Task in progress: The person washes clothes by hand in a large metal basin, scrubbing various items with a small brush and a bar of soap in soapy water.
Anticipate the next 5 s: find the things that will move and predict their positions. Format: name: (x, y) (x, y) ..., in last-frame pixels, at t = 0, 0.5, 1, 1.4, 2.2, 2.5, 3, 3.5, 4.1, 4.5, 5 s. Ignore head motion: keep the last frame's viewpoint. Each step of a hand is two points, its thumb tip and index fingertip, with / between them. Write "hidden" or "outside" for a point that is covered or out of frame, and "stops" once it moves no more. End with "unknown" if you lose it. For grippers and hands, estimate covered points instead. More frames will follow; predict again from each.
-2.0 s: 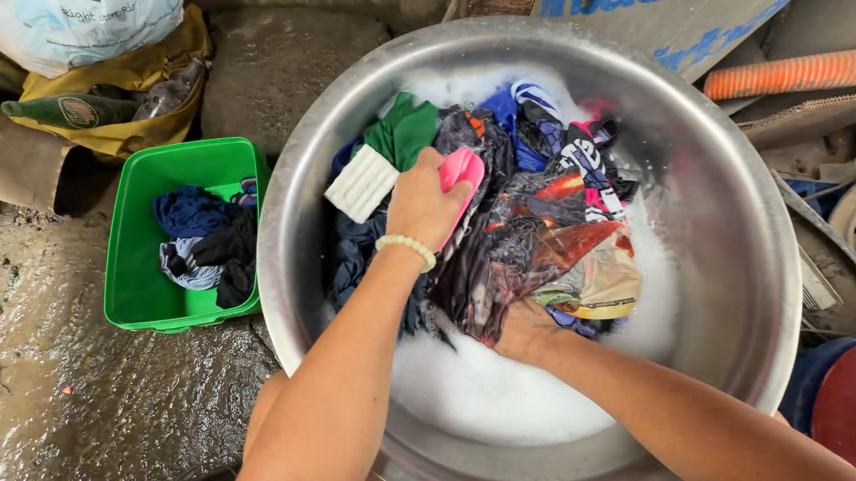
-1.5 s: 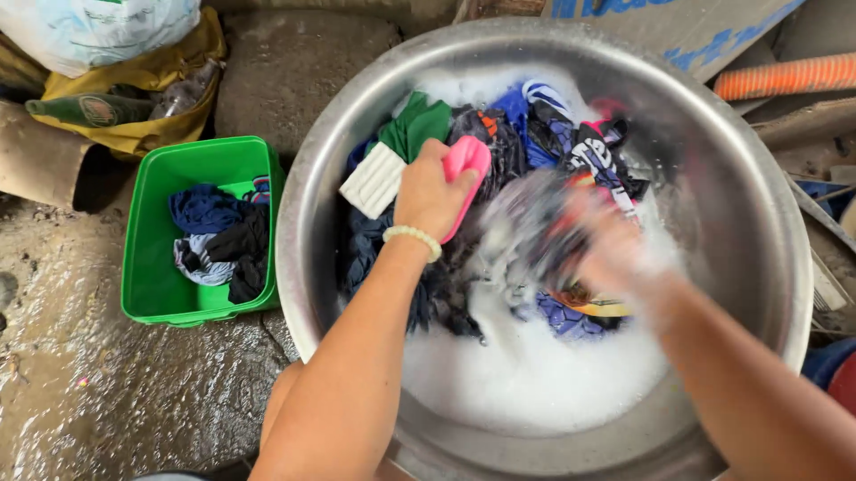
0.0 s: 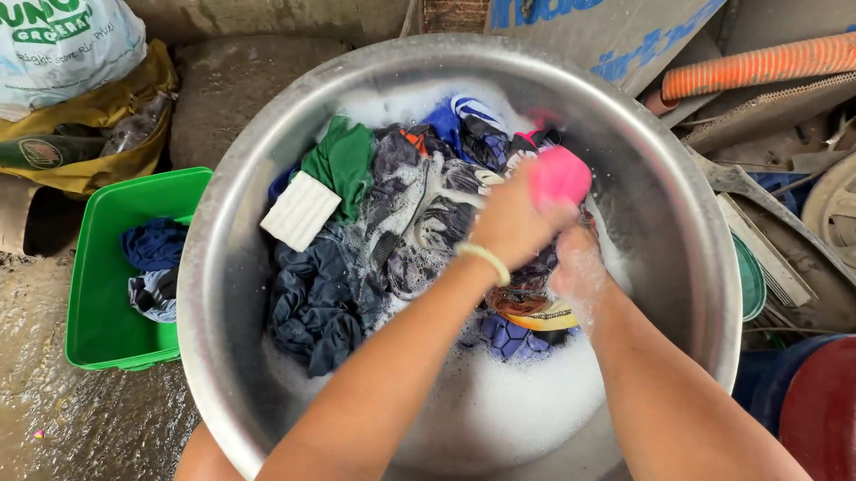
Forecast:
pink scrub brush: (555, 184) (571, 170) (565, 161) (561, 170) (452, 177) (454, 177) (455, 179) (478, 184) (471, 178) (458, 162) (446, 161)
black Call of Duty printed jersey: (455, 227) (460, 214) (456, 212) (457, 208) (499, 219) (500, 218) (499, 220) (510, 226) (507, 223) (501, 217) (497, 218)
left hand: (565, 211)/(533, 178) (585, 197)/(557, 159) (568, 175)/(534, 142) (558, 179)/(527, 148) (466, 193)/(437, 165) (472, 193)/(441, 172) (473, 194)/(441, 170) (493, 203)/(462, 177) (491, 185)/(461, 171) (487, 170)/(452, 155) (460, 178)/(429, 151)

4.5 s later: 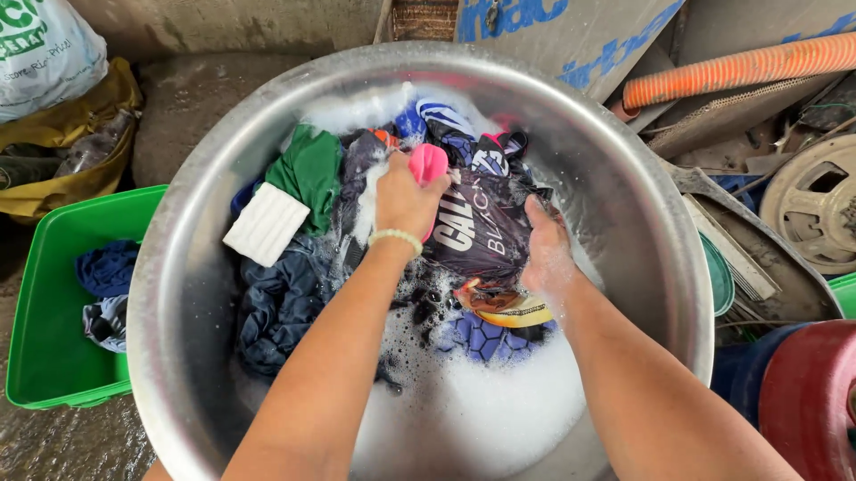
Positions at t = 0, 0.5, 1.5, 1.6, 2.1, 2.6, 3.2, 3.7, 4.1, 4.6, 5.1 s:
pink scrub brush: (428, 171) (416, 171) (410, 177) (411, 178) (412, 177) (519, 178) (527, 173) (538, 178) (443, 166) (421, 176) (460, 169)
black Call of Duty printed jersey: (476, 224) (472, 226) (468, 214) (469, 214) (467, 219) (428, 222) (435, 218) (438, 218) (477, 230) (468, 223) (484, 232)
left hand: (458, 178)/(422, 164) (431, 188)/(399, 162) (430, 192)/(399, 181) (429, 192)/(399, 181) (432, 192)/(399, 180) (522, 198)/(483, 180) (529, 181)/(493, 161) (557, 199)/(518, 176) (463, 181)/(430, 174) (440, 178)/(407, 159) (478, 181)/(439, 172)
right hand: (530, 199)/(512, 202) (523, 193)/(500, 197) (508, 167)/(515, 160) (519, 153)/(519, 148) (501, 182)/(504, 187) (510, 194)/(503, 193) (517, 190)/(514, 188) (518, 194)/(509, 193) (520, 194)/(517, 200) (517, 196)/(516, 198) (518, 192)/(520, 192)

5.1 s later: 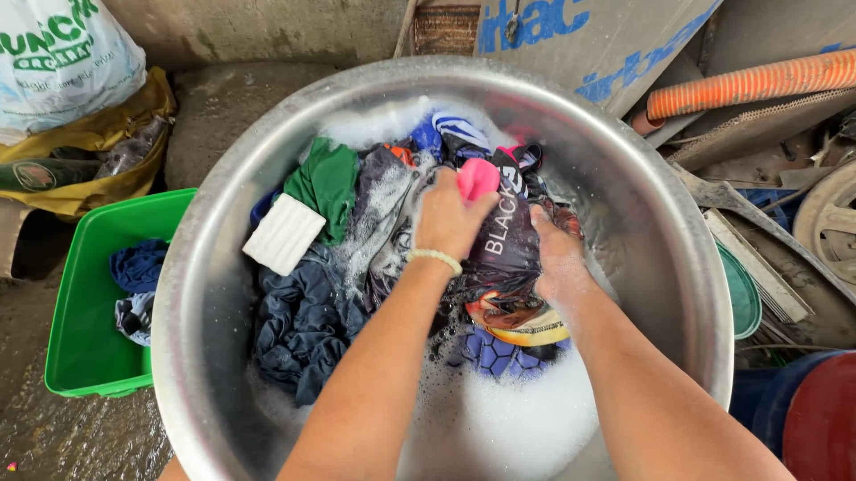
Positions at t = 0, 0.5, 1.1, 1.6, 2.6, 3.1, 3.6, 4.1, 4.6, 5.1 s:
pink scrub brush: (476, 183) (503, 204) (404, 220) (392, 232) (439, 199) (443, 189) (347, 231) (375, 209) (366, 227) (371, 204)
black Call of Duty printed jersey: (498, 246) (505, 265) (479, 235) (478, 235) (485, 234) (482, 232) (459, 234) (493, 248) (467, 281) (470, 274)
left hand: (494, 196)/(455, 185) (524, 222)/(489, 200) (421, 216)/(393, 207) (407, 234)/(372, 212) (459, 214)/(432, 191) (463, 207)/(433, 177) (373, 233)/(347, 192) (397, 238)/(388, 223) (380, 263)/(381, 244) (395, 231)/(391, 205)
right hand: (534, 207)/(536, 207) (530, 214)/(525, 213) (536, 213)/(527, 220) (536, 212)/(533, 215) (536, 210)/(546, 214) (532, 212)/(543, 213) (548, 170)/(506, 167) (674, 191)/(518, 174) (513, 239)/(537, 231) (517, 212)/(512, 213)

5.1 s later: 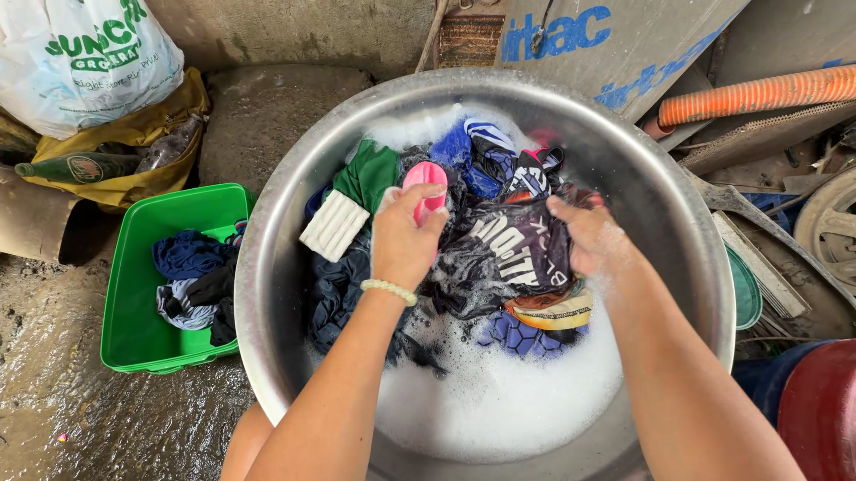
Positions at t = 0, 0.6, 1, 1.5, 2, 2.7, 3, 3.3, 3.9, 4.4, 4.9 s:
pink scrub brush: (425, 188) (476, 191) (519, 189) (521, 187) (508, 179) (478, 141) (539, 185) (545, 147) (588, 209) (570, 181) (483, 196)
black Call of Duty printed jersey: (506, 254) (522, 241) (532, 251) (529, 252) (522, 248) (516, 231) (532, 256) (540, 254) (495, 218) (480, 216) (520, 242)
left hand: (446, 212)/(442, 190) (493, 210)/(482, 200) (528, 218)/(526, 203) (524, 208)/(520, 190) (518, 204)/(512, 184) (497, 157)/(488, 150) (546, 212)/(541, 195) (551, 171)/(544, 165) (587, 241)/(590, 221) (574, 218)/(570, 202) (495, 215)/(493, 192)

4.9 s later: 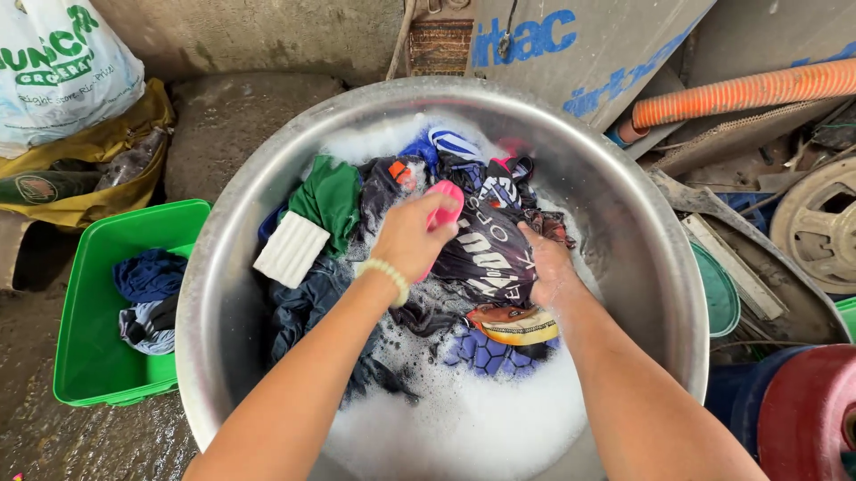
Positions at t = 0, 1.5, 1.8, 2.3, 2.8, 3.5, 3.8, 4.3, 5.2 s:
pink scrub brush: (441, 211) (435, 292) (436, 285) (509, 239) (444, 216) (514, 238) (448, 197) (440, 209) (556, 230)
black Call of Duty printed jersey: (487, 254) (486, 257) (492, 259) (502, 294) (491, 265) (520, 299) (498, 268) (500, 261) (468, 248)
left hand: (454, 230)/(452, 207) (455, 332)/(468, 307) (457, 325)/(467, 301) (513, 269)/(508, 257) (457, 239)/(450, 231) (522, 270)/(519, 258) (462, 205)/(458, 195) (456, 219)/(454, 211) (566, 263)/(559, 249)
right hand: (522, 222)/(508, 229) (534, 240)/(515, 242) (533, 240)/(510, 246) (535, 243)/(514, 246) (521, 260)/(518, 257) (553, 264)/(530, 265) (529, 253)/(518, 258) (549, 235)/(533, 247) (554, 246)/(537, 250)

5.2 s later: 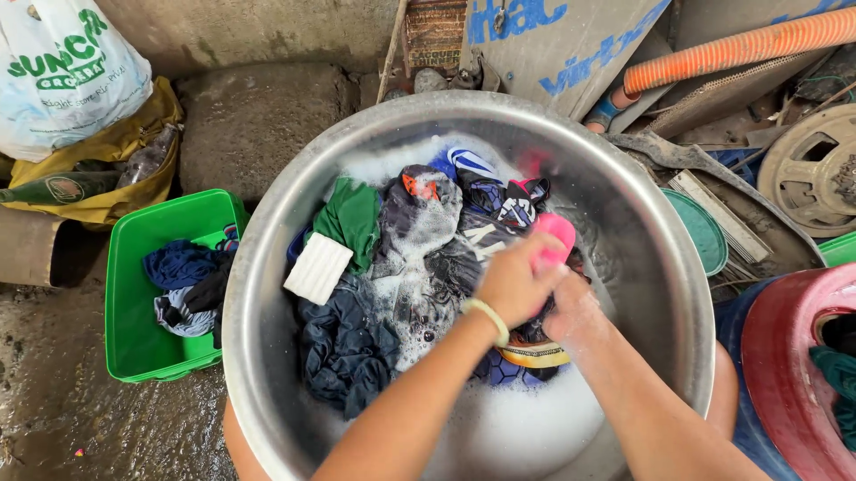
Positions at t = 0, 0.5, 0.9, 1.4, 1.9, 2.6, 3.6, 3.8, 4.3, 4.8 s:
pink scrub brush: (550, 242) (430, 221) (348, 133) (512, 225) (522, 231) (328, 227) (415, 227) (407, 234) (476, 219) (447, 179)
black Call of Duty printed jersey: (468, 254) (502, 256) (496, 234) (524, 266) (522, 273) (595, 293) (494, 295) (491, 291) (514, 287) (507, 266)
left hand: (560, 273)/(553, 258) (455, 280)/(452, 236) (385, 187)/(385, 157) (514, 250)/(516, 231) (533, 256)/(525, 238) (343, 282)/(338, 260) (432, 222)/(424, 206) (423, 226)/(416, 210) (499, 246)/(495, 222) (466, 190)/(455, 169)
right hand: (549, 250)/(533, 253) (589, 224)/(525, 220) (671, 221)/(576, 207) (577, 243)/(549, 242) (575, 244)/(543, 248) (750, 264)/(626, 176) (557, 258)/(540, 265) (521, 266)/(512, 269) (573, 244)/(544, 245) (579, 238)/(551, 241)

